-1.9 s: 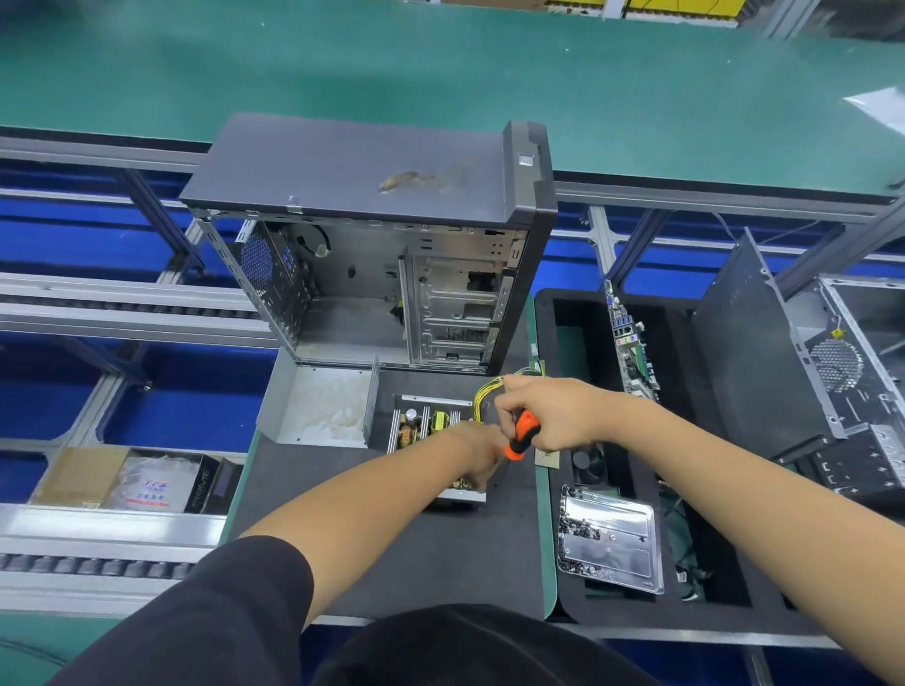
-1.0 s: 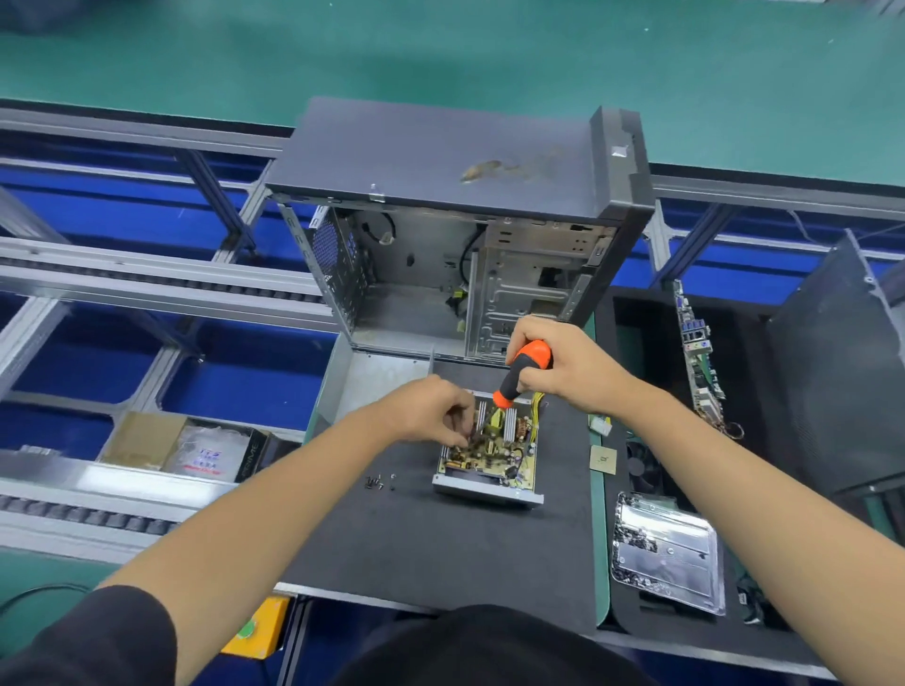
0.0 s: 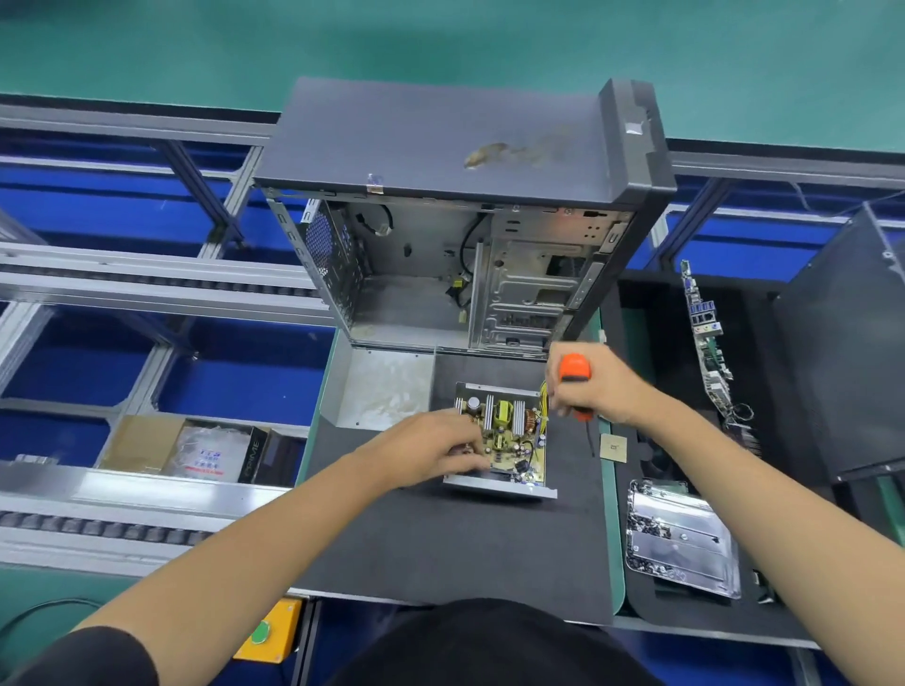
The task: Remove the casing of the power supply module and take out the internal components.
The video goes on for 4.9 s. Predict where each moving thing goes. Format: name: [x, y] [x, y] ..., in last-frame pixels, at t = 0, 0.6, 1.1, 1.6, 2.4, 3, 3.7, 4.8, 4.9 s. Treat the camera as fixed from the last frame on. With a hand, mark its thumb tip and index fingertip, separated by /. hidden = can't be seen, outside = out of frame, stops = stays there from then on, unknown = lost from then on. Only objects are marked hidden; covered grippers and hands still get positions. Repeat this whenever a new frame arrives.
orange and black screwdriver: [578, 393] [590, 468] [591, 469] [604, 467] [604, 477] [614, 481] [602, 452] [510, 399] [510, 398]
small black cooling fan: hidden hidden [495, 465] [479, 450] [485, 431] [485, 431] hidden [388, 386] [391, 384]
left hand: [485, 462]/[476, 458] [505, 466]/[494, 469] [507, 423]/[488, 432] [530, 418]/[522, 419] [515, 423]/[530, 412] [531, 431]/[534, 438] [520, 370]/[504, 371] [383, 338]/[385, 331] [386, 346]/[388, 335]
right hand: [553, 398]/[556, 391] [580, 488]/[532, 460] [574, 486]/[539, 463] [591, 490]/[534, 450] [580, 490]/[538, 455] [586, 491]/[575, 477] [571, 471]/[544, 450] [516, 412]/[512, 397] [516, 409]/[511, 396]

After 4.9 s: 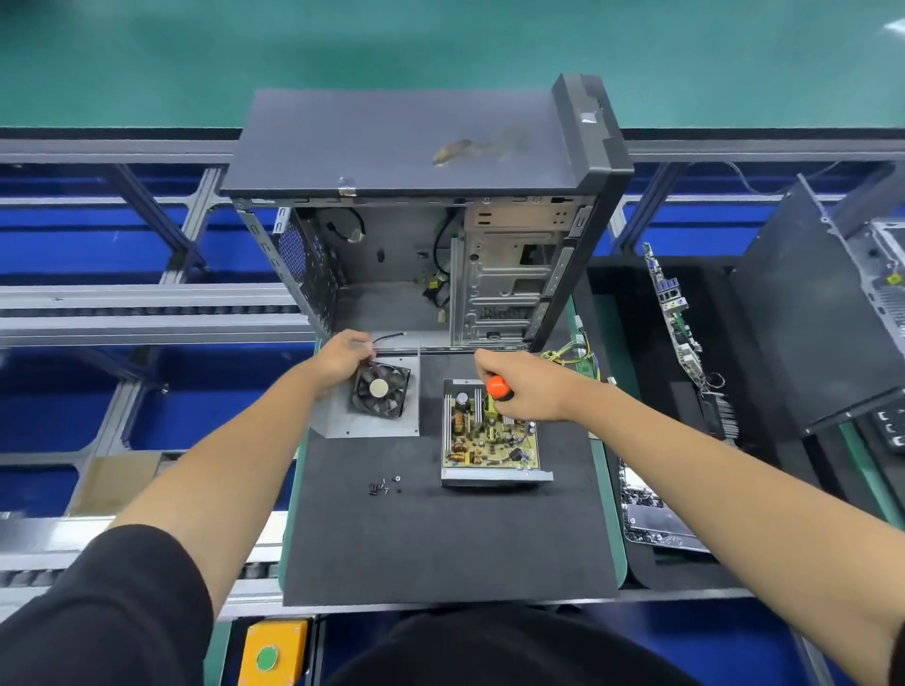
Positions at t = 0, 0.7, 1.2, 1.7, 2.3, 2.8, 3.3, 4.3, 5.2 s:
orange and black screwdriver: [499, 388] [495, 387] [524, 366] [582, 341] [595, 351] [578, 351] [566, 352] [552, 356] [542, 366]
small black cooling fan: [379, 389] [376, 397] [369, 413] [366, 400] stops
left hand: [370, 351]/[372, 341] [383, 412]/[394, 399] [423, 392]/[409, 363] [543, 365]/[531, 363] [546, 389]/[538, 348] [538, 386]/[551, 355] [537, 388]/[541, 380] [543, 390]/[551, 372] [536, 395]/[525, 387]
right hand: [506, 398]/[501, 385] [501, 400]/[495, 384] [516, 382]/[525, 366] [570, 340]/[586, 334] [583, 348]/[597, 344] [560, 354]/[575, 346] [549, 359]/[564, 350] [542, 359]/[554, 347] [524, 353]/[536, 337]

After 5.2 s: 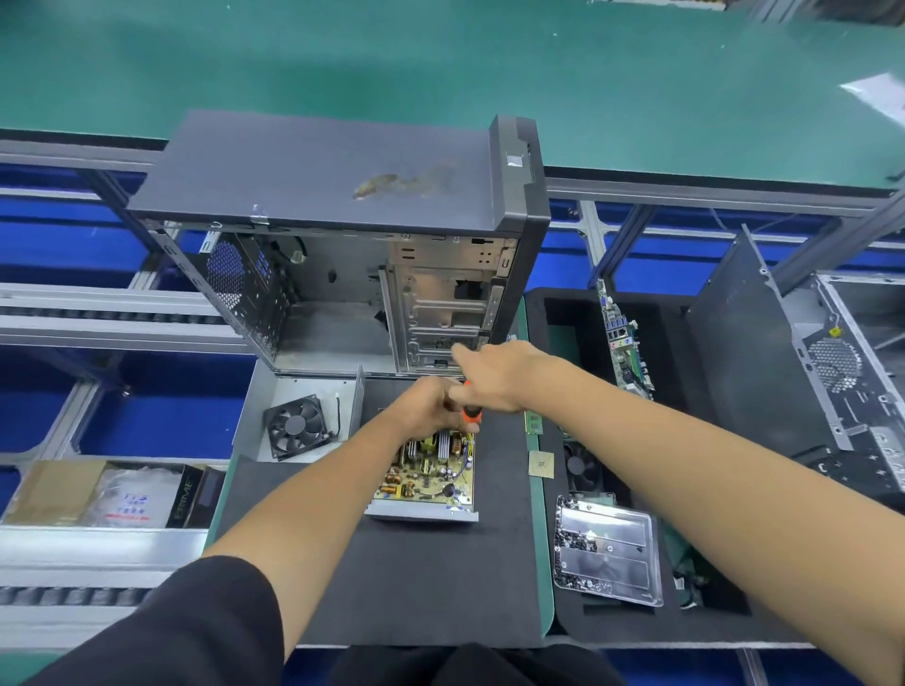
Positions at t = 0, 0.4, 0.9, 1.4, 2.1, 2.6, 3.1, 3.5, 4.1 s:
right hand: [452, 389]/[468, 372] [467, 405]/[456, 391] [477, 397]/[471, 401] [474, 391]/[469, 387] [479, 404]/[467, 399] [486, 397]/[474, 398] [481, 390]/[479, 385] [469, 377]/[484, 372] [479, 394]/[480, 391]

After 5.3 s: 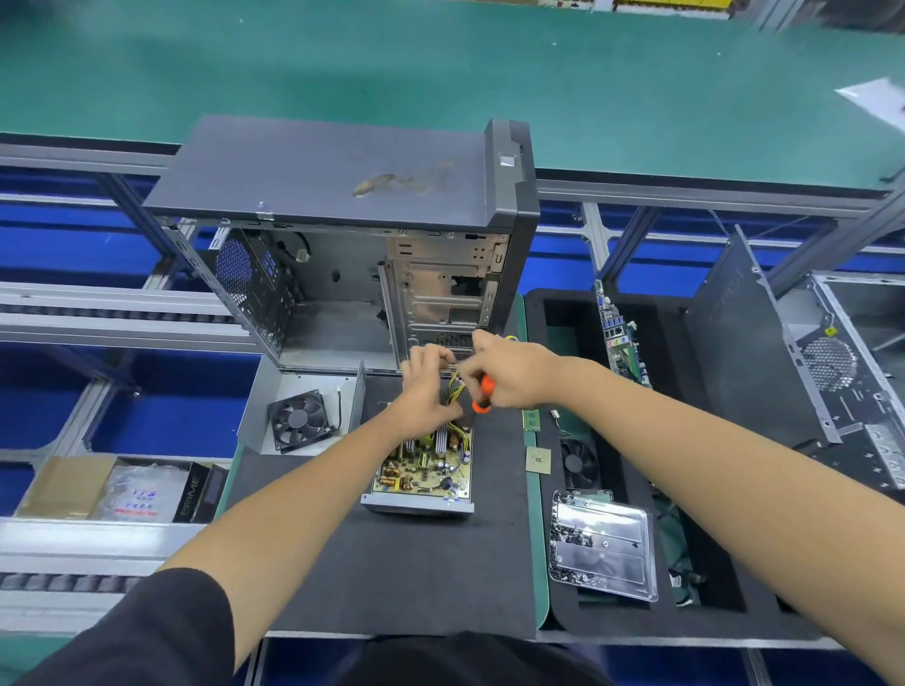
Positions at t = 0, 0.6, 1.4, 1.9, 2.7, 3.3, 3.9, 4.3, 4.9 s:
left hand: [453, 408]/[452, 369] [466, 417]/[467, 401] [472, 429]/[466, 389] [456, 442]/[465, 406] [462, 441]/[461, 414] [475, 439]/[468, 405] [469, 437]/[461, 430] stops
right hand: [485, 393]/[481, 396] [500, 394]/[481, 390] [482, 394]/[461, 385] [486, 392]/[471, 387] [485, 396]/[451, 371] [461, 389]/[455, 373] [495, 398]/[477, 392] [499, 395]/[491, 382] [508, 389]/[505, 375]

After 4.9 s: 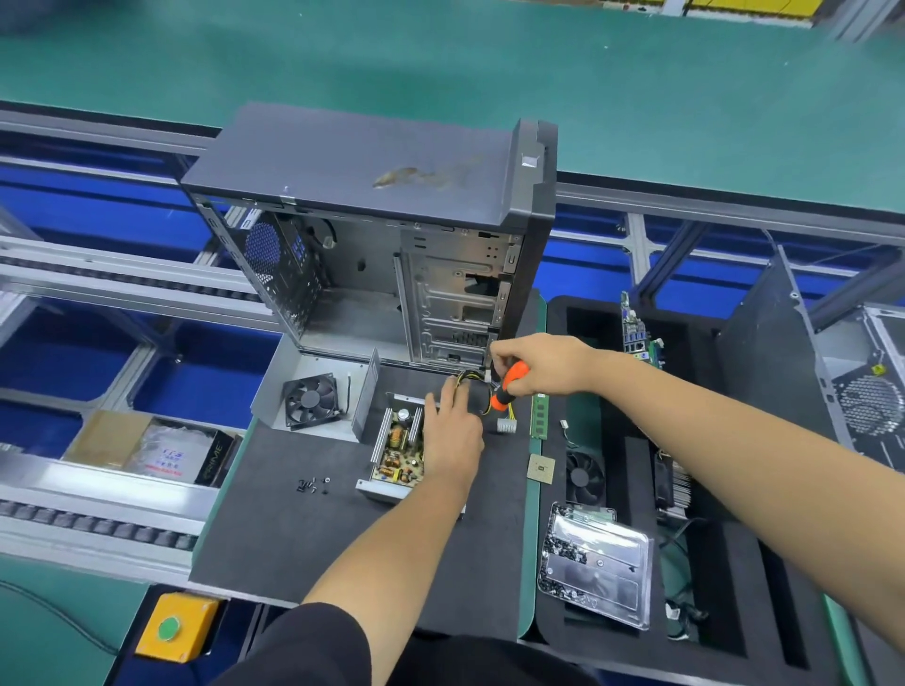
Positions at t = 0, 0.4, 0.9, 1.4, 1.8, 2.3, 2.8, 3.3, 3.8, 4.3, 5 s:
orange and black screwdriver: [505, 393] [502, 392] [503, 396] [494, 371] [432, 386] [352, 408] [337, 411] [349, 405] [494, 412] [531, 485] [504, 483]
left hand: [476, 434]/[470, 429] [475, 437]/[470, 433] [471, 440]/[468, 436] [471, 431]/[472, 434] [367, 439]/[369, 438] [311, 476]/[315, 472] [319, 501]/[325, 464] [326, 491]/[346, 467] [331, 483]/[348, 471] [381, 450]/[386, 435] [456, 408]/[439, 382]
right hand: [513, 392]/[511, 378] [511, 395]/[497, 380] [511, 396]/[502, 382] [497, 360]/[498, 351] [459, 364]/[463, 370] [387, 390]/[391, 394] [378, 394]/[380, 398] [392, 385]/[399, 393] [537, 416]/[524, 415] [530, 513]/[541, 499] [498, 496]/[526, 488]

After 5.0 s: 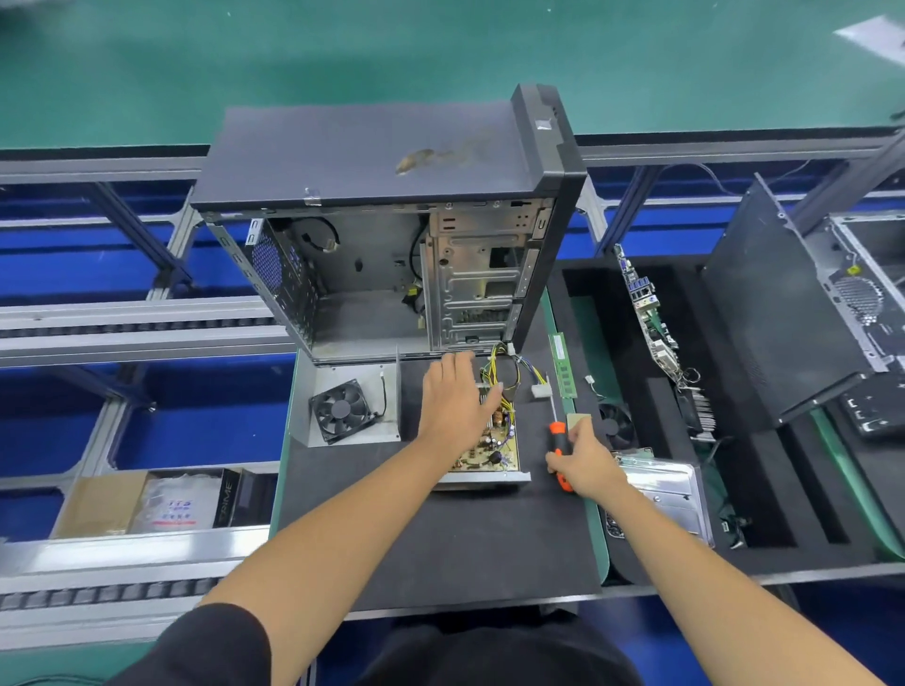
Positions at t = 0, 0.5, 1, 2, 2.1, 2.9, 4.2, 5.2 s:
orange and black screwdriver: [560, 443] [562, 432] [539, 404] stops
power supply circuit board with wires: [485, 438] [473, 437] [463, 440] [469, 444] [468, 445] [472, 441] [473, 432] [479, 421]
power supply metal base casing: [482, 477] [482, 477] [462, 480] [467, 485] [467, 485] [467, 483] [466, 468] [466, 468]
left hand: [496, 383]/[470, 362] [509, 380]/[486, 356] [497, 389]/[492, 369] [421, 385]/[442, 392] [425, 389]/[441, 393] [443, 466]/[454, 392] [450, 455]/[448, 397] [436, 429]/[460, 371]
right hand: [549, 459]/[574, 445] [537, 431]/[541, 412] [487, 438]/[506, 409] [507, 455]/[508, 429] [505, 456]/[507, 428] [506, 453]/[507, 422] [503, 440]/[510, 413] [506, 435]/[519, 410]

